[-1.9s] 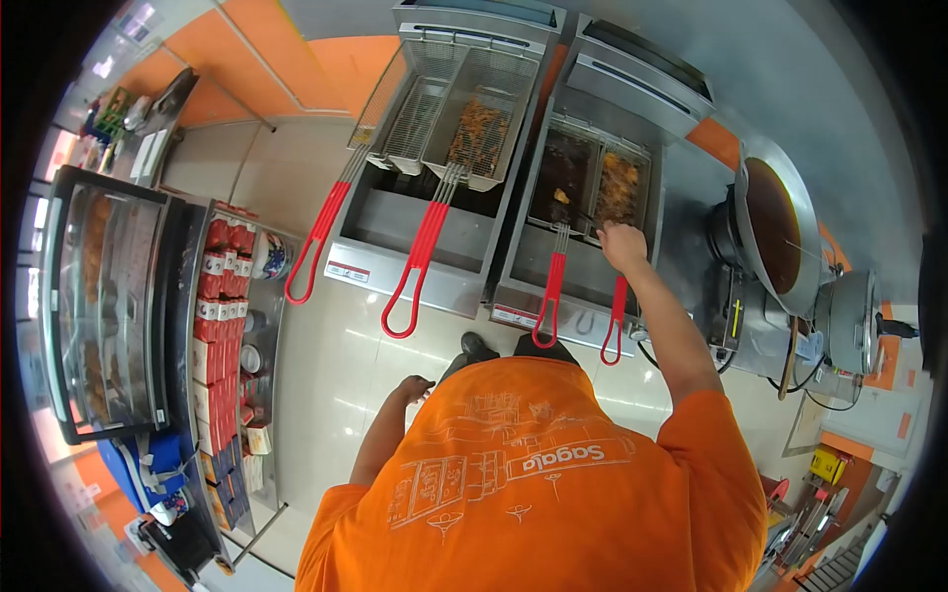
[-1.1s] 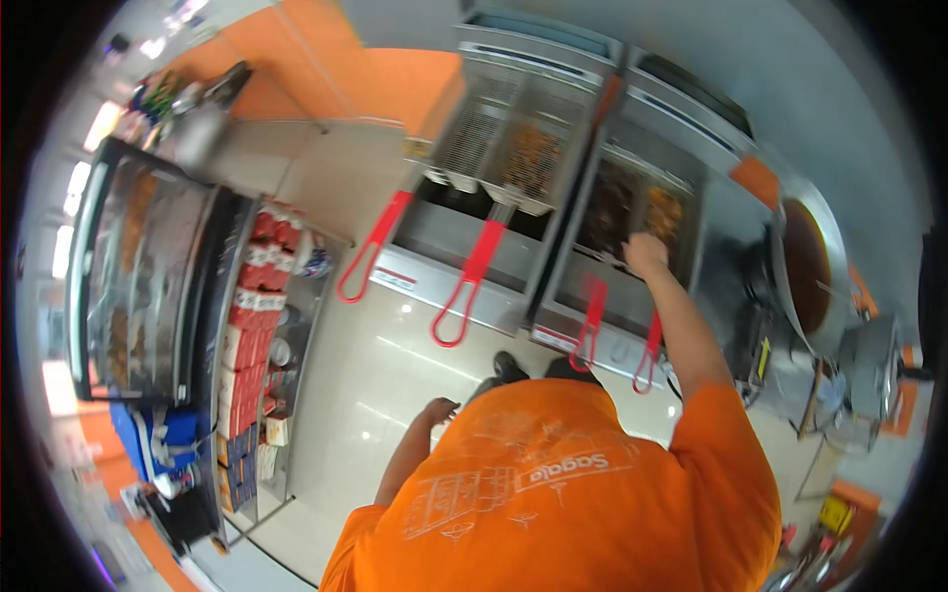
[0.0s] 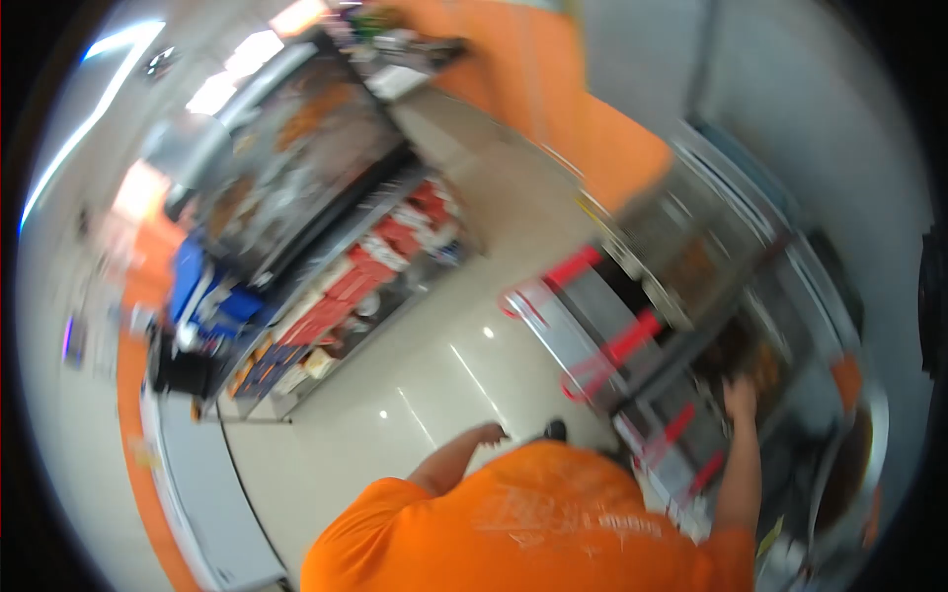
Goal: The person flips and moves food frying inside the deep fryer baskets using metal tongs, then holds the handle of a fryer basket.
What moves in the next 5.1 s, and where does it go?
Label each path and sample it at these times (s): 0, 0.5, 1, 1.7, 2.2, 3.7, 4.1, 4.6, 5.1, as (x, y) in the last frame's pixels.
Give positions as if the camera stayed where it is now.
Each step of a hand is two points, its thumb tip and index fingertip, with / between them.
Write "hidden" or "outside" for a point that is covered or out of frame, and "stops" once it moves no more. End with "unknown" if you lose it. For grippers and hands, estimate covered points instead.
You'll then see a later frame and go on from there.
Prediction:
right hand: (724, 377)/(734, 381) (740, 389)/(740, 405) (735, 391)/(742, 398) (726, 390)/(734, 393) (731, 393)/(738, 398) (729, 397)/(737, 399) (728, 397)/(737, 401) (725, 387)/(732, 394) (727, 407)/(736, 407)

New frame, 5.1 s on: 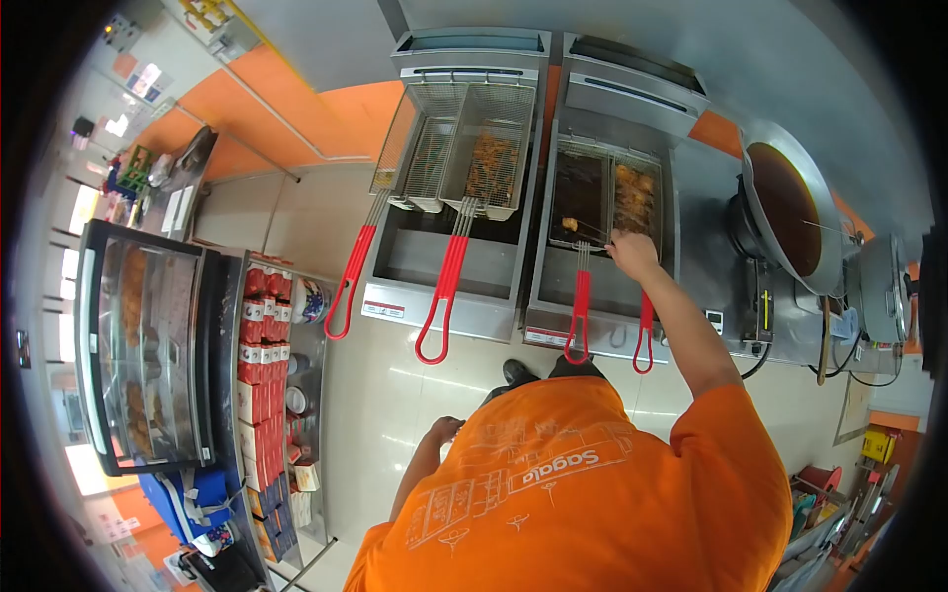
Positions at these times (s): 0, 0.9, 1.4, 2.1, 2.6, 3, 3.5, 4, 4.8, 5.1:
metal tongs: (594, 237) (592, 235) (598, 232) (596, 230) (592, 227) (585, 221) (594, 218) stops
small golden fried food piece: (570, 223) (570, 216) (574, 215) (575, 217) (570, 215) (567, 211) (572, 207) (580, 203) (582, 197) (575, 207)
right hand: (611, 248)/(620, 241) (607, 240)/(615, 237) (612, 242)/(624, 241) (608, 240)/(618, 237) (612, 238)/(614, 231) (601, 234)/(605, 226) (612, 231)/(614, 227) (618, 236)/(620, 229) (607, 222)/(616, 221) (607, 229)/(620, 229)

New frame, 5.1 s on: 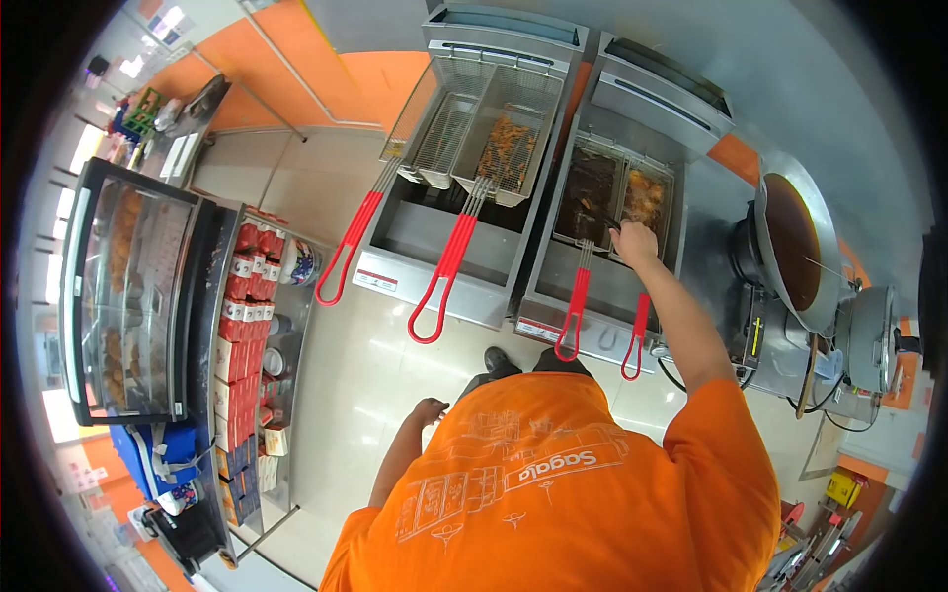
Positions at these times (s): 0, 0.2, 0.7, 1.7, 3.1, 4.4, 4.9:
metal tongs: (604, 221) (602, 222) (601, 219) (594, 229) (618, 232) (628, 232) (615, 239)
small golden fried food piece: (587, 204) (580, 216) (576, 213) (575, 213) (594, 214) (609, 210) (609, 212)
left hand: (450, 406)/(445, 408) (450, 392)/(445, 396) (447, 403)/(443, 403) (446, 394)/(441, 399) (497, 417)/(487, 420) (504, 411)/(497, 414) (499, 394)/(491, 399)
right hand: (615, 231)/(628, 233) (617, 227)/(630, 235) (620, 221)/(624, 237) (604, 237)/(614, 235) (641, 251)/(640, 245) (643, 248)/(652, 251) (629, 237)/(637, 240)

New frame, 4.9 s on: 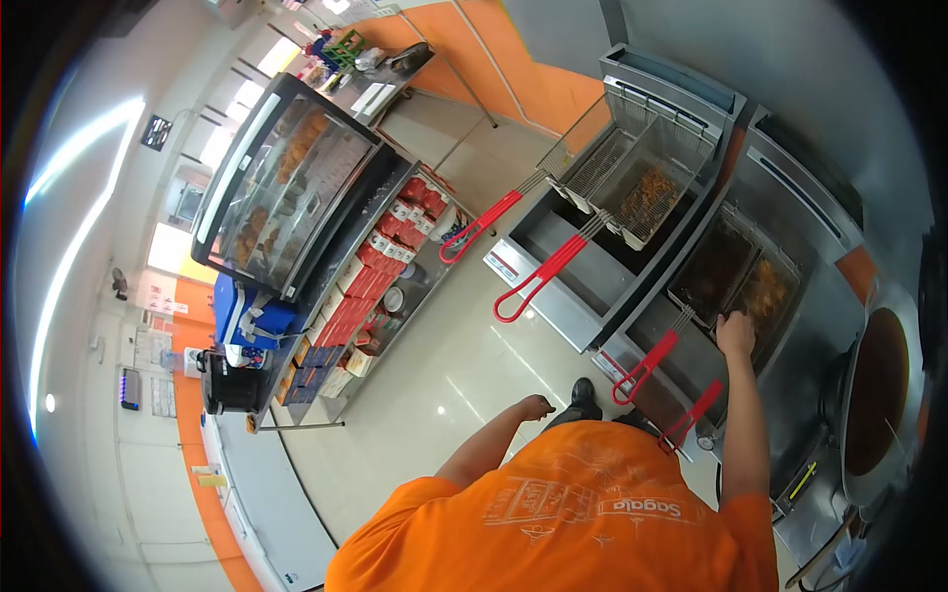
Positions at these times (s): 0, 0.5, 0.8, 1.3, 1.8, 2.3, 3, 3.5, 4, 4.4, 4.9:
left hand: (556, 409)/(548, 411) (542, 428)/(535, 429) (554, 416)/(546, 416) (555, 423)/(548, 418) unknown
right hand: (723, 317)/(731, 324) (726, 320)/(732, 331) (742, 320)/(738, 335) (735, 319)/(738, 331) (733, 317)/(737, 328) (734, 313)/(739, 326) (730, 317)/(735, 327) (720, 323)/(725, 332) (726, 335)/(723, 333) (726, 336)/(725, 333) (727, 327)/(729, 335)

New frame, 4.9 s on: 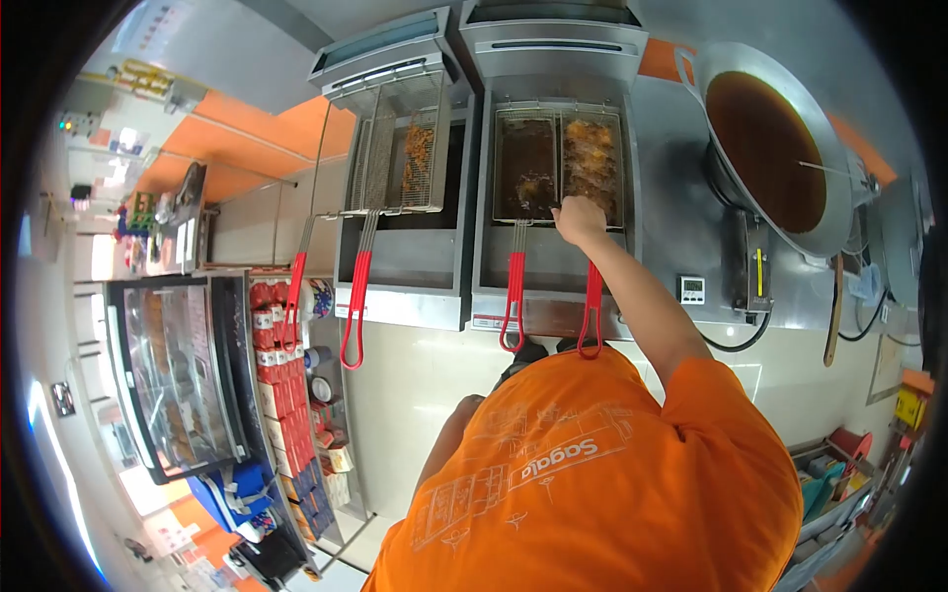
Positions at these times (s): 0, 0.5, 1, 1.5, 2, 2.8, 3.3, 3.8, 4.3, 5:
metal tongs: (548, 206) (541, 208) (537, 210) (533, 213) (529, 217) (522, 220) stops
small golden fried food piece: (529, 189) (520, 195) (515, 194) (514, 199) (512, 200) (502, 204) (504, 202) (502, 200) (499, 199) (493, 198)
left hand: (488, 397)/(484, 398) (498, 376)/(496, 378) (486, 414)/(482, 417) (478, 399)/(475, 403) (468, 401)/(466, 402) (463, 399)/(459, 399) (457, 397)/(455, 401) stops
right hand: (560, 211)/(570, 215) (553, 215)/(567, 217) (548, 218)/(561, 219) (541, 220)/(556, 221) (535, 223)/(551, 224) (529, 227)/(547, 229) (530, 226)/(547, 228) (529, 226)/(547, 228) (530, 225)/(548, 226) (533, 222)/(548, 219)

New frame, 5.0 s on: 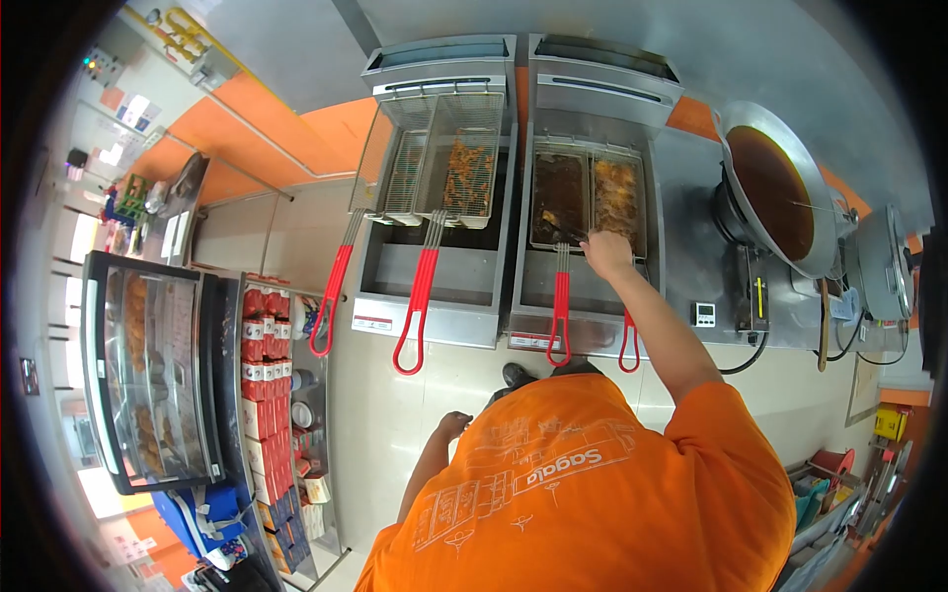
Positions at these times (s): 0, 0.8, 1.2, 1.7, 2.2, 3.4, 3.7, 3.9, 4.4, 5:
metal tongs: (572, 235) (570, 236) (571, 239) (587, 220) (576, 226) (574, 228) stops
right hand: (585, 244)/(596, 243) (584, 247)/(595, 243) (582, 247)/(596, 245) (602, 231)/(617, 234) (585, 234)/(597, 234) (579, 239)/(591, 238) (582, 241)/(592, 237) (584, 244)/(591, 239) stops

